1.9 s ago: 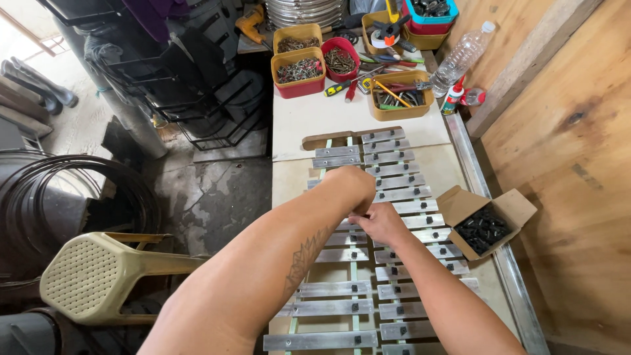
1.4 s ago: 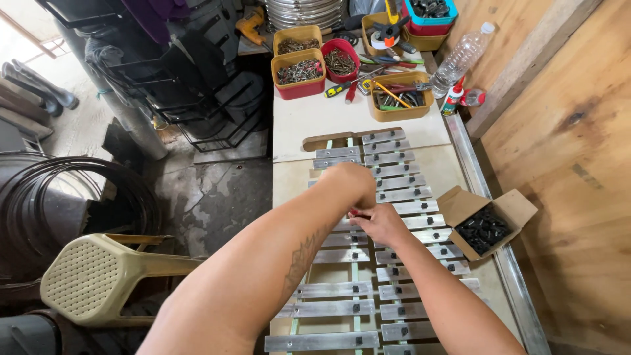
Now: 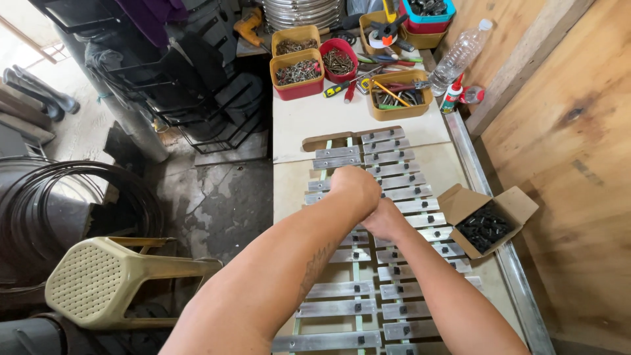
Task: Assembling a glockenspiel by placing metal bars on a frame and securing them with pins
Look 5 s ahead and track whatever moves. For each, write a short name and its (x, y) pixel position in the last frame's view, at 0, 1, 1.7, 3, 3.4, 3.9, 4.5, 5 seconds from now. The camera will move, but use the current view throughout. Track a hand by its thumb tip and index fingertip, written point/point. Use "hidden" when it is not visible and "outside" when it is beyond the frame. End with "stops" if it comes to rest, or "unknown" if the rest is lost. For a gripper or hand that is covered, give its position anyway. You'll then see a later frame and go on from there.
red-handled screwdriver: hidden hidden hidden (358, 212) (323, 220) (282, 231) (235, 242) (236, 320)
left hand: (370, 196)/(363, 199) (370, 199)/(364, 201) (366, 198)/(362, 198) (363, 206)/(364, 204) (360, 199)/(358, 201) (374, 195)/(368, 195) (248, 256)/(242, 262) (249, 322)/(251, 335)
right hand: (355, 218)/(362, 221) (353, 220)/(364, 227) (352, 219)/(364, 226) (349, 221)/(363, 224) (345, 222)/(359, 225) (355, 216)/(361, 205) (476, 278)/(480, 270) (516, 301)/(517, 305)

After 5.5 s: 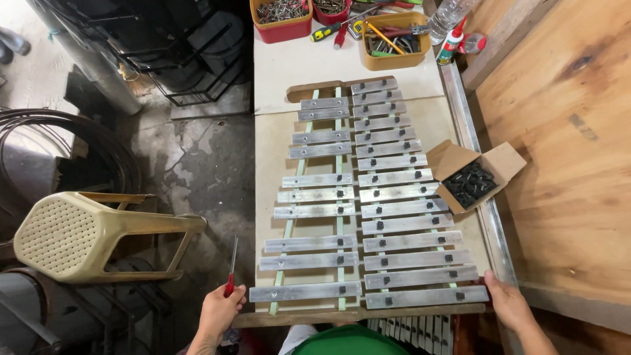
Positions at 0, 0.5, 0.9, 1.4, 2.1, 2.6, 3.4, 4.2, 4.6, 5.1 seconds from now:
red-handled screwdriver: (230, 282) (212, 268) (252, 172) (257, 165) (227, 206) (227, 209) (228, 209) (227, 211) stops
left hand: (242, 287)/(246, 294) (226, 267)/(230, 274) (263, 176)/(264, 183) (269, 172)/(273, 176) (239, 210)/(244, 214) (239, 211)/(243, 216) (241, 211)/(245, 215) (239, 214)/(243, 219) stops
right hand: (488, 272)/(482, 282) (479, 263)/(481, 270) (421, 197)/(420, 192) (424, 133)/(424, 129) (411, 133)/(412, 126) (419, 136)/(418, 126) (426, 133)/(427, 127) (430, 151)/(425, 144) stops

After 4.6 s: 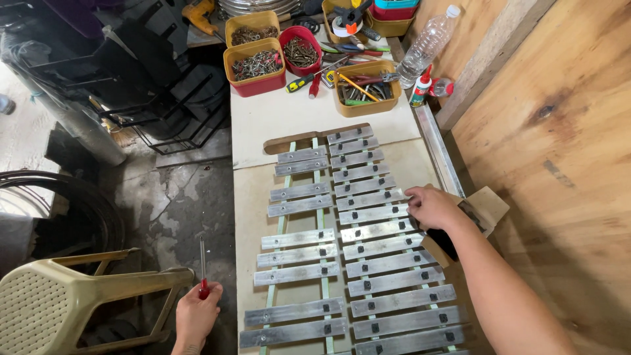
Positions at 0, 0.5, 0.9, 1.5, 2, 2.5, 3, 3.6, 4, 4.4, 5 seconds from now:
red-handled screwdriver: (203, 284) (203, 286) (204, 278) (253, 203) (254, 206) (255, 206) (254, 207) (252, 208) (248, 212) (253, 210) (252, 208)
left hand: (217, 284)/(222, 288) (216, 287)/(221, 290) (218, 278)/(224, 282) (260, 210)/(262, 210) (274, 212)/(267, 213) (273, 213)/(267, 214) (273, 214)/(268, 214) (271, 214)/(269, 216) (265, 215)/(267, 217) (270, 216)/(268, 213) (269, 214)/(268, 212)
right hand: (410, 207)/(404, 193) (413, 201)/(404, 190) (414, 195)/(407, 183) (399, 266)/(398, 256) (419, 307)/(419, 297) (422, 308)/(422, 299) (422, 310)/(422, 300) (420, 310)/(421, 300) (417, 309)/(417, 298) stops

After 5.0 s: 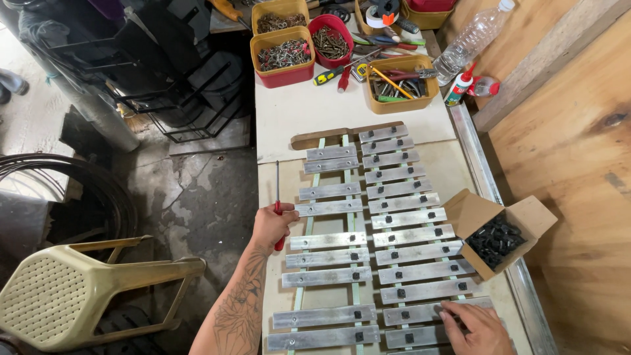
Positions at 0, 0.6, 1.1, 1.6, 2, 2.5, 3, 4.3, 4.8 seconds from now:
red-handled screwdriver: (278, 205) (277, 206) (276, 205) (274, 200) (243, 224) (190, 276) (188, 281) hidden (356, 352)
small black pin: hidden hidden hidden hidden hidden hidden (525, 233) hidden (378, 339)
left hand: (296, 213)/(293, 210) (296, 212)/(294, 209) (292, 209)/(294, 209) (287, 207)/(289, 206) (262, 227)/(264, 223) (214, 268)/(216, 268) (213, 273)/(212, 271) (323, 329)/(328, 323) outside
right hand: (443, 315)/(442, 305) (444, 317)/(442, 305) (445, 317)/(444, 307) (454, 310)/(455, 299) (509, 256)/(507, 247) (483, 242)/(474, 232) (529, 240)/(525, 230) (405, 339)/(406, 313) (375, 351)/(376, 328)

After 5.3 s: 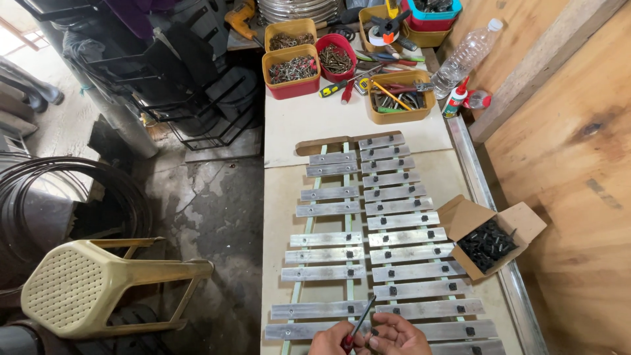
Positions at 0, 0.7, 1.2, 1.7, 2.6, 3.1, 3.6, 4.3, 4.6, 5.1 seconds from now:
red-handled screwdriver: (350, 337) (276, 209) (283, 206) (284, 208) (275, 204) (272, 205) (271, 206) (276, 207) (279, 208) (291, 210)
small black pin: (374, 332) (382, 208) (383, 195) (383, 196) (355, 203) (353, 205) (358, 197) (364, 196) (376, 187) hidden
left hand: (362, 345)/(361, 345) (289, 216)/(285, 214) (297, 215)/(294, 210) (297, 216)/(295, 211) (288, 212)/(286, 208) (283, 212)/(282, 208) (283, 214)/(282, 209) (287, 216)/(286, 210) (292, 218)/(289, 210) (303, 223)/(301, 207)
right hand: (372, 340)/(374, 318) (382, 213)/(380, 204) (382, 201)/(380, 191) (381, 203)/(381, 193) (358, 207)/(354, 199) (354, 209)/(351, 202) (360, 201)/(357, 194) (364, 199)/(362, 192) (374, 195)/(371, 186) (384, 219)/(374, 207)

